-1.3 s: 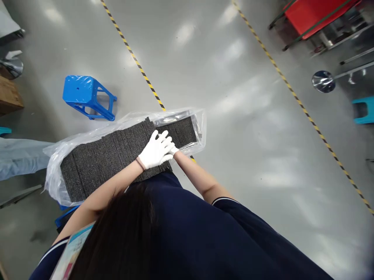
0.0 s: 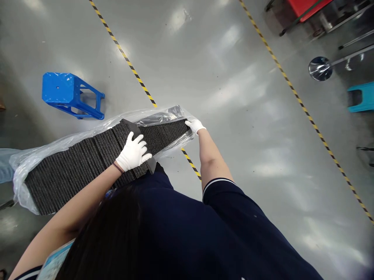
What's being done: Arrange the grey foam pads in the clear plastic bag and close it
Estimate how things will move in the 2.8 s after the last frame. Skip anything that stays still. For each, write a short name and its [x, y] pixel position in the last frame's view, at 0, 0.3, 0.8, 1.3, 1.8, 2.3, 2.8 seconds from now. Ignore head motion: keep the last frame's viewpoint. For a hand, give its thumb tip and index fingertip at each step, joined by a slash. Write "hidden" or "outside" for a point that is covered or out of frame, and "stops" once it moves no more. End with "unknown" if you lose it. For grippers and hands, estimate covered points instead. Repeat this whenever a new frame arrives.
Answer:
right hand: [185, 122]/[185, 119] [187, 122]/[185, 121] [184, 124]/[184, 121] [184, 126]/[184, 121] [180, 128]/[179, 117] [178, 124]/[174, 108] [176, 118]/[178, 114]

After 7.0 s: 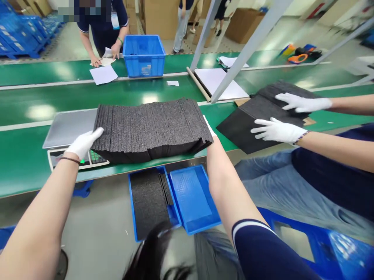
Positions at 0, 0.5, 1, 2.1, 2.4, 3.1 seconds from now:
right hand: [204, 116]/[195, 123] [229, 164]/[212, 158] outside unknown

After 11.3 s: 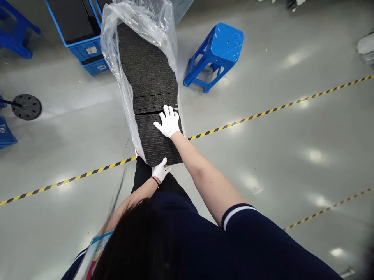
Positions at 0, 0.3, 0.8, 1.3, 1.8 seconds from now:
right hand: [155, 122]/[160, 114] [155, 121]/[160, 114] [153, 115]/[159, 106] [152, 112]/[158, 105] [151, 109]/[158, 100]

